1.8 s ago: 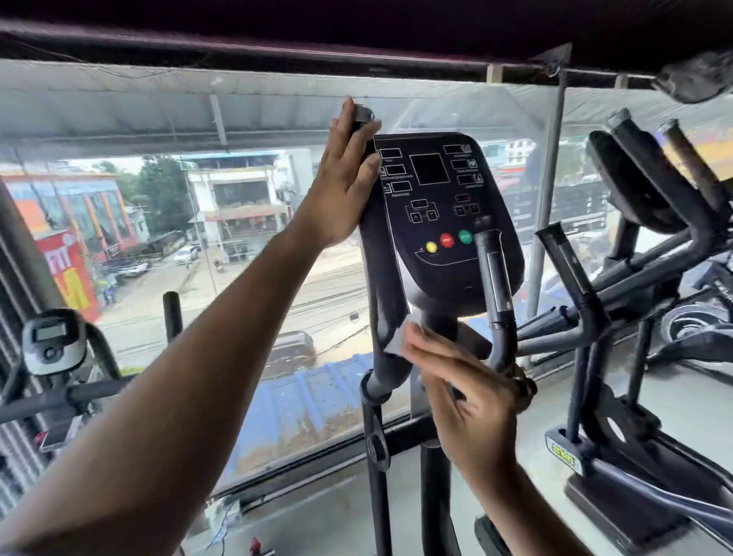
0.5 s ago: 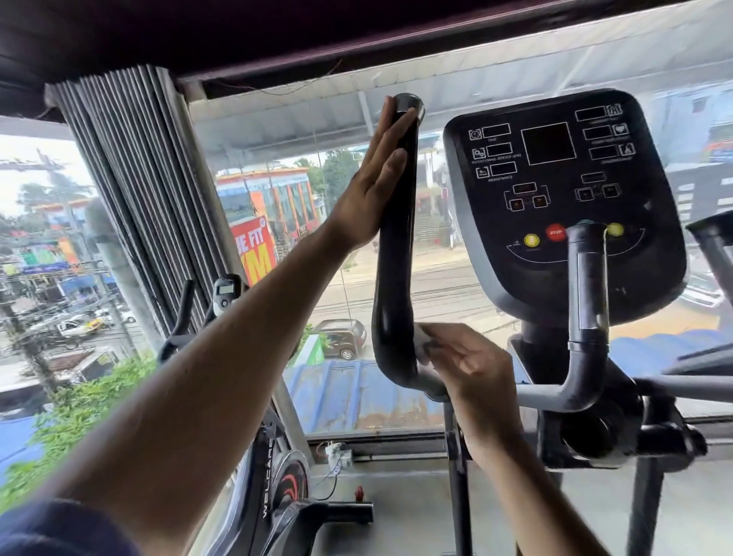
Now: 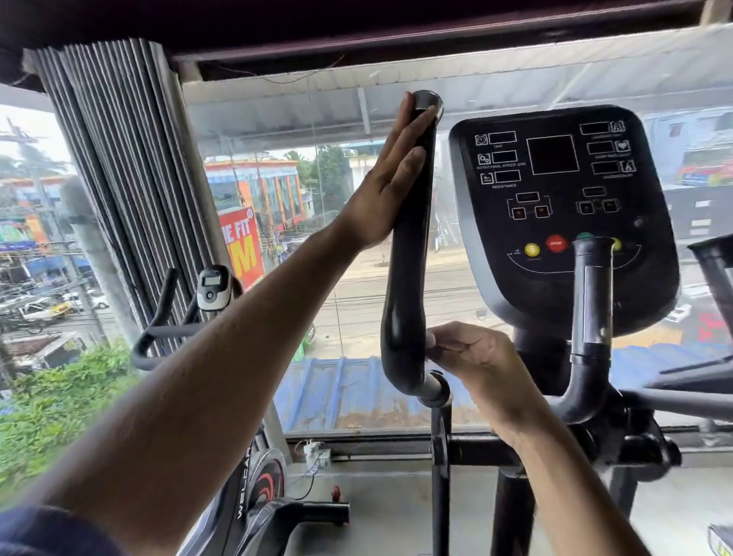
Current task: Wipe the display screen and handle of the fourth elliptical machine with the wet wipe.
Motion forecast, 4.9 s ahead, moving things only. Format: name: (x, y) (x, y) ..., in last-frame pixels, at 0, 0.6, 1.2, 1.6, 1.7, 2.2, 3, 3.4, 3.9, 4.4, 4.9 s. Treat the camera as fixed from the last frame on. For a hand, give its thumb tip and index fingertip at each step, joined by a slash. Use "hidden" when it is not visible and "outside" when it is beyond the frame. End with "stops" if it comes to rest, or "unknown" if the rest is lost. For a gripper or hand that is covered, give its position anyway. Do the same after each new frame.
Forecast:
white wet wipe: (429, 340) (412, 336) (393, 331) (406, 395) (401, 355) (450, 400) (419, 387) hidden hidden hidden hidden
left hand: (420, 157)/(430, 120) (420, 154)/(430, 117) (420, 157)/(428, 123) (440, 190)/(444, 143) (449, 202)/(451, 152) (451, 248)/(439, 180) (451, 272)/(422, 205) (447, 277)/(416, 213) (438, 279)/(413, 219) (436, 280)/(411, 223) (438, 281)/(410, 225)
right hand: (422, 341)/(413, 337) (432, 327)/(421, 315) (402, 364)/(375, 347) (426, 409)/(411, 380) (417, 377)/(408, 350) (461, 405)/(463, 386) (430, 399)/(425, 372) (436, 377)/(423, 363) (437, 377)/(418, 361) (441, 381)/(425, 365) (443, 390)/(427, 379)

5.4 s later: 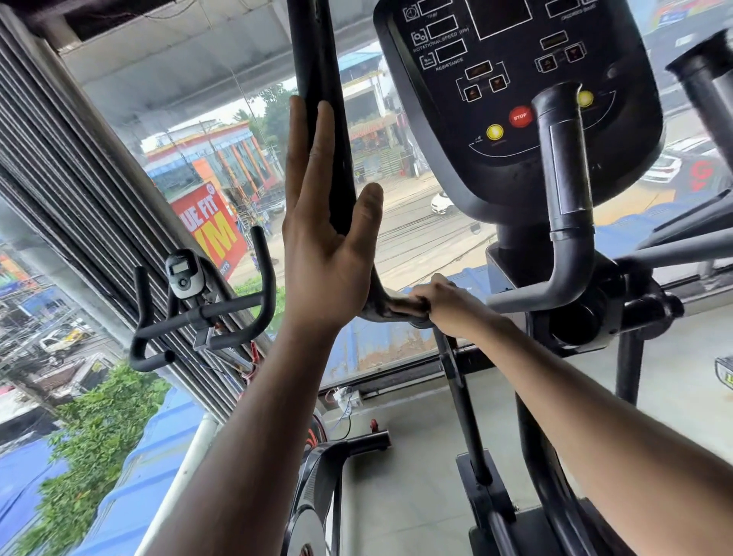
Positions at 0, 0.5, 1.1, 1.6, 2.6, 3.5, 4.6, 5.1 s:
white wet wipe: hidden (429, 320) (406, 323) (356, 315) (403, 320) (351, 279) (345, 344) (361, 291)
left hand: (368, 188)/(325, 126) (367, 180)/(330, 123) (338, 170)/(357, 143) (346, 168)/(362, 156) (347, 167)/(361, 160) (327, 169)/(358, 149) (369, 346)/(372, 331) unknown
right hand: (425, 309)/(421, 321) (430, 317)/(435, 317) (400, 325)/(405, 317) (359, 322)/(344, 313) (401, 325)/(404, 313) (342, 288)/(354, 261) (348, 332)/(346, 330) (365, 286)/(363, 280)

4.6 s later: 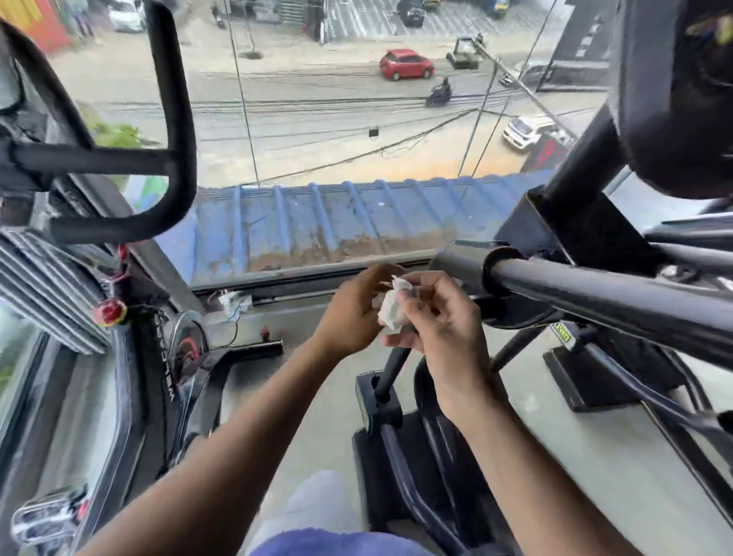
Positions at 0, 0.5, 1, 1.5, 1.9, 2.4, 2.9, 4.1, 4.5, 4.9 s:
white wet wipe: (394, 305) (405, 216) (460, 242) (520, 254) (535, 252) (531, 260) (533, 258) (541, 262) (551, 274) (562, 271)
right hand: (402, 288)/(400, 284) (412, 208)/(410, 198) (467, 242)/(469, 224) (512, 266)/(531, 246) (517, 262)/(535, 249) (513, 261)/(527, 259) (519, 260)/(533, 259) (515, 260)/(540, 265) (530, 277)/(547, 271) (541, 275)/(566, 264)

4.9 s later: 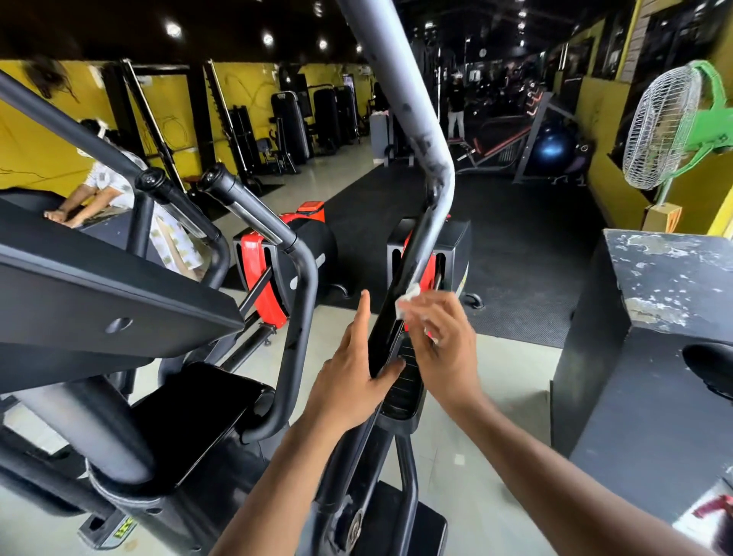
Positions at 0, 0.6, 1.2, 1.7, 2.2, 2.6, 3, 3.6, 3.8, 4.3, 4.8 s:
white wet wipe: (408, 302) (443, 217) (413, 224) (448, 181) (444, 141) (432, 131) (442, 152) outside (371, 14) (432, 160) (407, 158)
left hand: (405, 357)/(364, 289) (408, 346)/(374, 285) (406, 346)/(365, 284) (426, 300)/(391, 236) (423, 299)/(387, 240) (422, 297)/(385, 240) (421, 297)/(383, 238) (422, 299)/(382, 238) (421, 298)/(381, 238) (421, 298)/(380, 237) (423, 298)/(399, 238)
right hand: (410, 313)/(400, 303) (449, 222)/(438, 214) (436, 240)/(415, 238) (452, 191)/(441, 184) (446, 134)/(437, 134) (440, 142)/(431, 137) (446, 160)/(434, 155) outside (386, 21)/(377, 17) (440, 169)/(432, 166) (421, 168)/(409, 166)

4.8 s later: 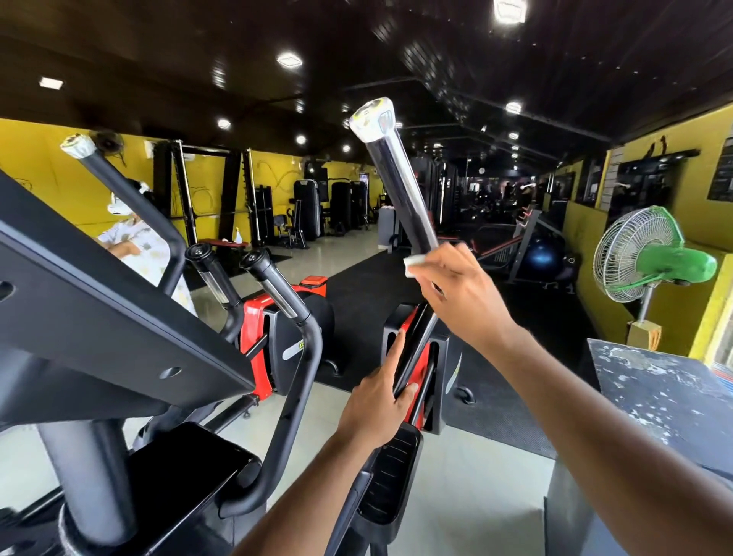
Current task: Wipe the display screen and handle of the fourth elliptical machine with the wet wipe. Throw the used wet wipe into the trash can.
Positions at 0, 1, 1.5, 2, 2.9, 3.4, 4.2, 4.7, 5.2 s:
white wet wipe: (413, 265) (440, 356) (486, 417) (553, 410) (539, 356) (518, 320) (515, 285) (487, 267) (452, 258)
left hand: (417, 383)/(401, 327) (432, 425)/(432, 384) (462, 463)/(460, 439) (512, 430)/(502, 423) (510, 367)/(510, 364) (497, 327)/(495, 325) (497, 295)/(493, 295) (473, 273)/(471, 273) (441, 263)/(438, 263)
right hand: (423, 274)/(414, 271) (442, 358)/(434, 353) (489, 421)/(487, 415) (551, 422)/(549, 405) (537, 352)/(537, 354) (515, 319)/(517, 320) (513, 285)/(514, 284) (487, 267)/(488, 265) (453, 259)/(451, 256)

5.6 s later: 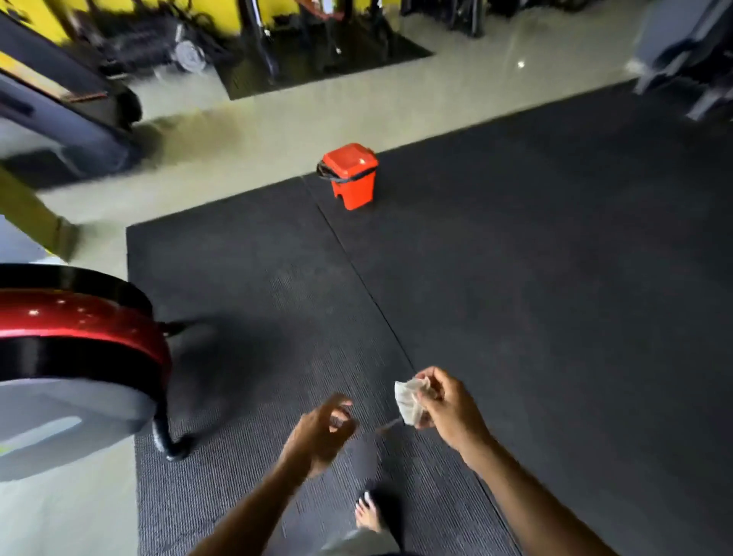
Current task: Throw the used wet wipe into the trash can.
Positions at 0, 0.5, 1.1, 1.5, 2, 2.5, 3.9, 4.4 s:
white wet wipe: (411, 400) (357, 217) (291, 124) (283, 99) (317, 83) (331, 79) hidden hidden
left hand: (356, 421)/(355, 400) (323, 220)/(321, 212) (268, 127)/(265, 125) (264, 94)/(262, 93) (295, 81)/(296, 83) (310, 77)/(313, 79) (317, 79)/(320, 82) (315, 73)/(317, 76)
right hand: (417, 392)/(414, 386) (356, 209)/(354, 206) (292, 121)/(288, 114) (285, 98)/(280, 91) (320, 83)/(318, 79) (334, 81)/(331, 77) (343, 101)/(345, 101) (336, 89)/(338, 90)

